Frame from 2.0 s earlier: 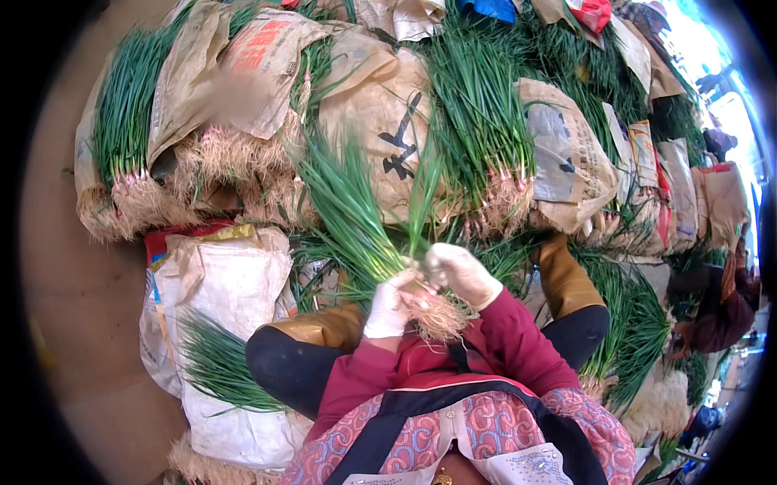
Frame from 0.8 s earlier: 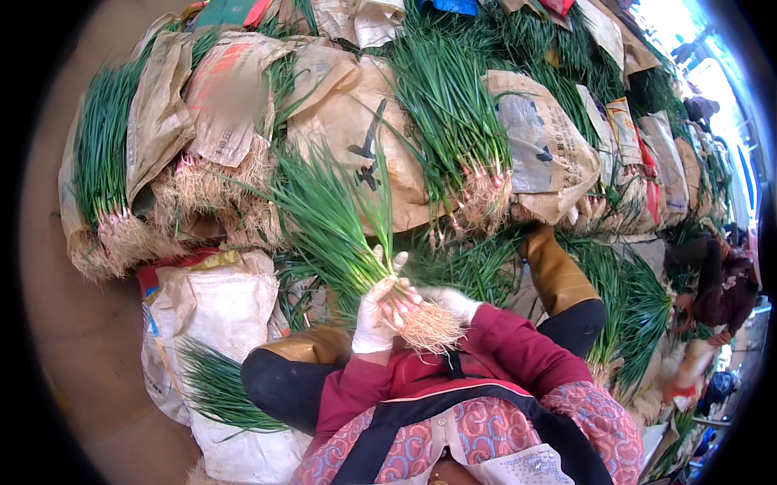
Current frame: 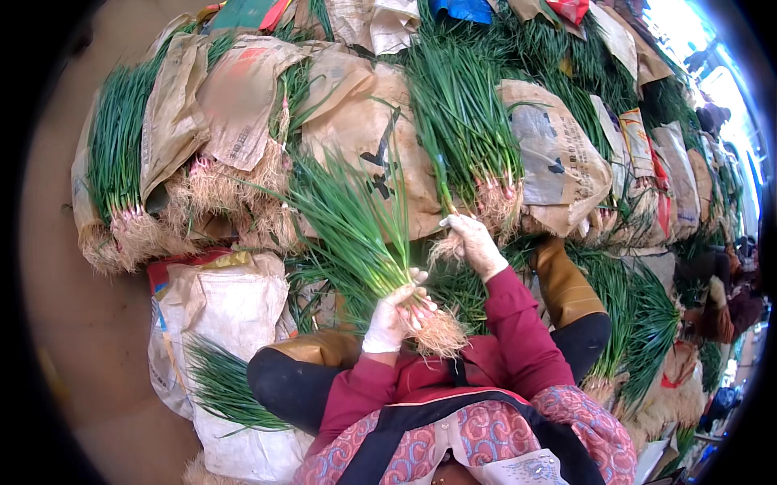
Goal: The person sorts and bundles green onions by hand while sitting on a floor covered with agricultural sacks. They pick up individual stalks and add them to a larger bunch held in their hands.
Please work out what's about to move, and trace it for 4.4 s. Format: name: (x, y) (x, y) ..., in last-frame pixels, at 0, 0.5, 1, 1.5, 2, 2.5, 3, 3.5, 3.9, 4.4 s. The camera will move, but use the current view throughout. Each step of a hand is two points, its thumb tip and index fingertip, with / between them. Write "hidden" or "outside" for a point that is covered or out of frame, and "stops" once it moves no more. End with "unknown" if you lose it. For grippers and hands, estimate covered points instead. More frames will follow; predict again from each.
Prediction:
single green onion: (439, 184) (395, 222) hidden hidden hidden hidden hidden hidden hidden hidden
single green onion: hidden hidden hidden hidden (453, 184) (457, 190) (457, 187) (453, 210) (414, 240) (411, 237)
left hand: (409, 287)/(417, 272) (414, 289)/(420, 278) (410, 289)/(418, 284) (397, 295)/(405, 284) (405, 289)/(425, 270) (410, 292)/(419, 270) (415, 291)/(422, 270) (417, 289)/(421, 274) (424, 293)/(428, 282) (418, 296)/(422, 282)
right hand: (452, 218)/(446, 227) (446, 271)/(441, 284) (415, 269)/(422, 275) (409, 268)/(406, 278) (461, 231)/(467, 229) (458, 234)/(461, 228) (455, 246)/(458, 240) (454, 255)/(447, 262) (425, 264)/(428, 274) (435, 258)/(425, 268)

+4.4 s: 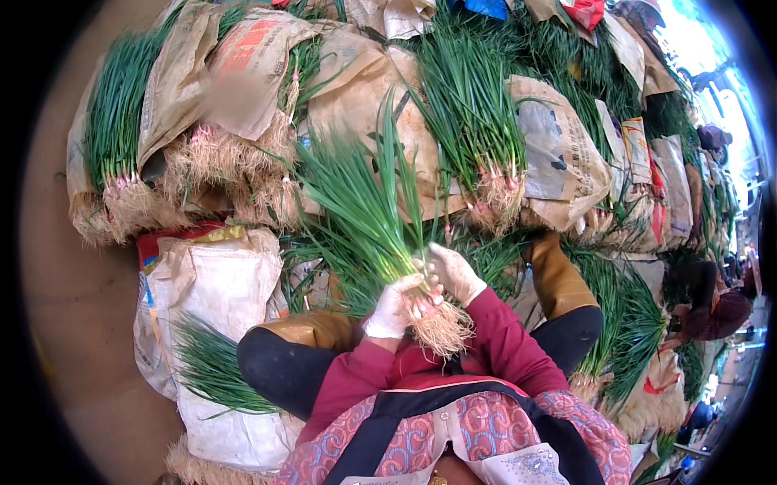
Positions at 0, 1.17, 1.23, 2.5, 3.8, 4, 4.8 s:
single green onion: (444, 192) (433, 224) (419, 225) (422, 226) hidden hidden hidden
single green onion: hidden hidden hidden hidden (450, 160) (450, 167) (445, 193)
right hand: (434, 242)/(424, 251) (443, 275)/(437, 274) (441, 281)/(437, 281) (435, 247)/(437, 253) (472, 203)/(478, 204) (469, 207)/(474, 209) (453, 245)/(450, 248)

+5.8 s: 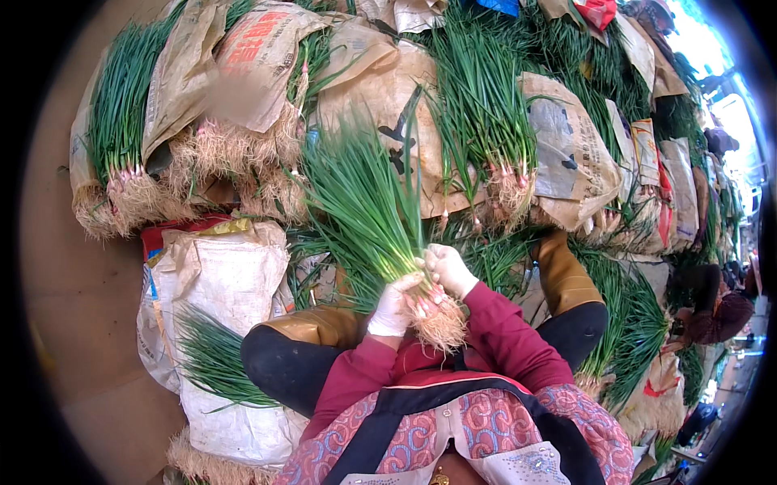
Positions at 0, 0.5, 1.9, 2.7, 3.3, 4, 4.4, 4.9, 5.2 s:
bunch of green onions: (384, 240) (388, 241) (391, 236) (396, 241) (394, 241) (395, 230) (399, 237) stops
single green onion: hidden hidden (451, 178) (451, 178) (451, 178) (454, 174) (427, 216) (423, 212) (438, 215)
left hand: (417, 278)/(421, 265) (422, 275)/(426, 263) (426, 271)/(436, 259) (430, 283)/(436, 273) (429, 279)/(434, 272) (426, 270)/(438, 254) (428, 270)/(439, 256) (425, 275)/(433, 268) (424, 274)/(431, 264)
right hand: (427, 252)/(427, 258) (426, 239)/(426, 248) (447, 237)/(436, 251) (443, 255)/(448, 258) (433, 251)/(441, 258) (457, 207)/(463, 210) (454, 265)/(451, 267) (434, 252)/(440, 254) (462, 247)/(465, 254)

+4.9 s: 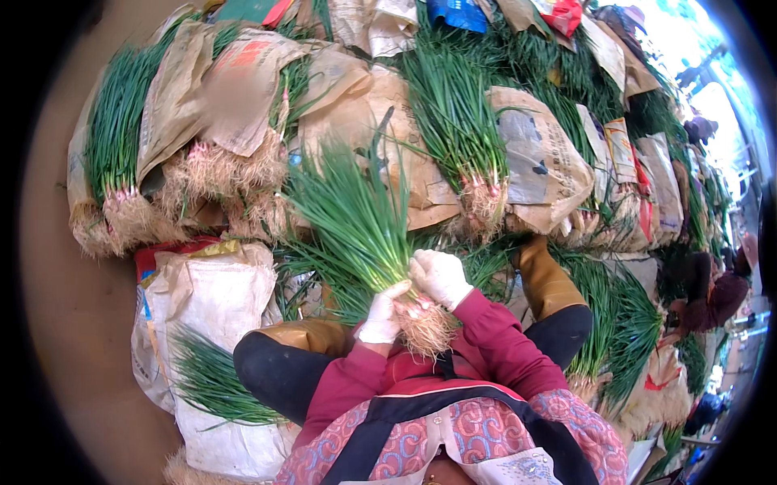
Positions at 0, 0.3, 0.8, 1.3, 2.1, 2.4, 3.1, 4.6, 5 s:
bunch of green onions: (376, 252) (377, 250) (361, 239) (368, 247) (366, 246) (366, 242) (371, 244) (360, 244) (366, 242)
single green onion: hidden hidden hidden (433, 158) (433, 158) (436, 163) (386, 211) hidden hidden
left hand: (407, 285)/(415, 277) (405, 282)/(411, 273) (403, 277)/(408, 265) (401, 279)/(407, 268) (397, 276)/(411, 257) (402, 278)/(408, 263) (401, 277)/(407, 261) (387, 273)/(400, 260) (397, 275)/(409, 261)
right hand: (415, 262)/(420, 264) (443, 257)/(447, 264) (486, 189)/(493, 181) (411, 249)/(411, 262) (437, 232)/(438, 224) (444, 197)/(450, 197) (428, 249)/(421, 253) (451, 330)/(445, 324) (441, 207)/(447, 205)

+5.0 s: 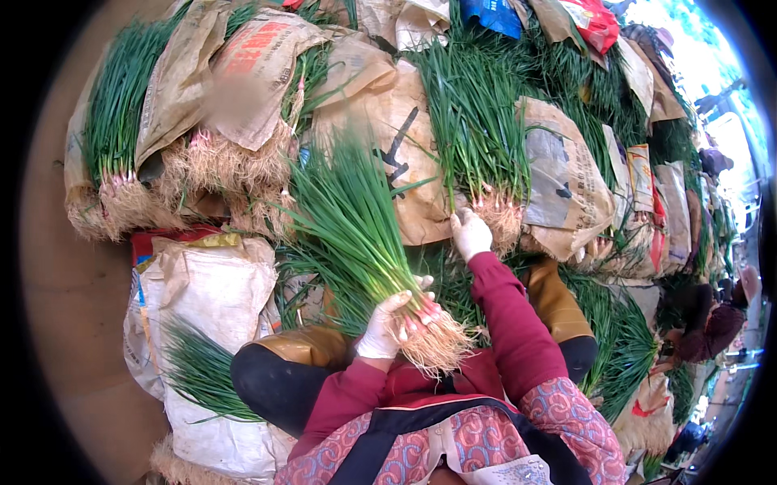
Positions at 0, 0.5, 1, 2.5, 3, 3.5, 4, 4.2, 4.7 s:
bunch of green onions: (374, 257) (380, 260) (386, 263) (381, 267) (324, 243) (377, 258) (377, 260) (387, 268) (383, 268)
single green onion: (448, 182) (429, 239) (413, 246) hidden hidden hidden hidden hidden hidden
single green onion: hidden hidden hidden hidden (453, 200) (462, 208) (504, 249) (494, 284) (442, 306)
left hand: (404, 295)/(417, 280) (413, 296)/(428, 282) (416, 303)/(430, 296) (401, 307)/(420, 304) (356, 332)/(371, 271) (403, 295)/(419, 274) (407, 299)/(418, 287) (418, 305)/(429, 291) (410, 307)/(423, 294)
right hand: (453, 219)/(460, 217) (448, 296)/(444, 293) (420, 265)/(421, 275) (438, 272)/(440, 278) (478, 319)/(490, 319) (455, 261)/(459, 261) (477, 270)/(479, 274) (455, 293)/(457, 296) (427, 284)/(421, 288)

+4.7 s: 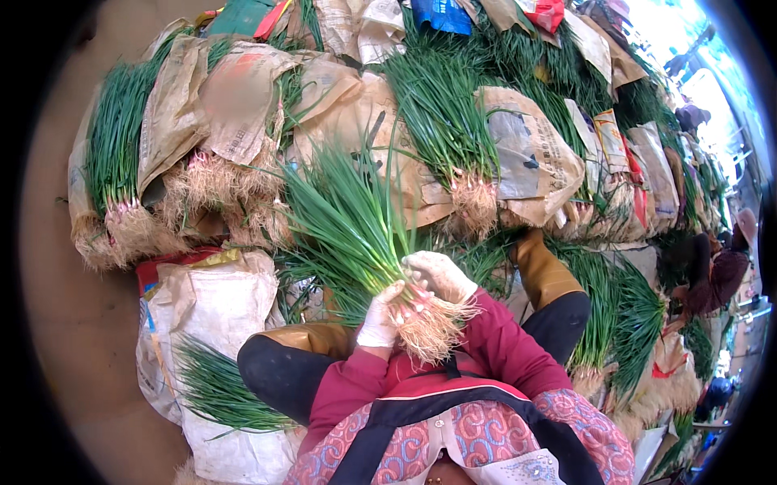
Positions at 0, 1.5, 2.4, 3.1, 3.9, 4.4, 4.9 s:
left hand: (400, 284)/(410, 272) (409, 287)/(420, 281) (390, 272)/(406, 257) (397, 270)/(413, 256) (409, 277)/(425, 270) stops
right hand: (413, 261)/(408, 267) (448, 267)/(452, 270) (611, 336)/(613, 334) (478, 183)/(484, 189) (430, 260)/(429, 268) (452, 301)/(457, 300) (412, 254)/(415, 262)

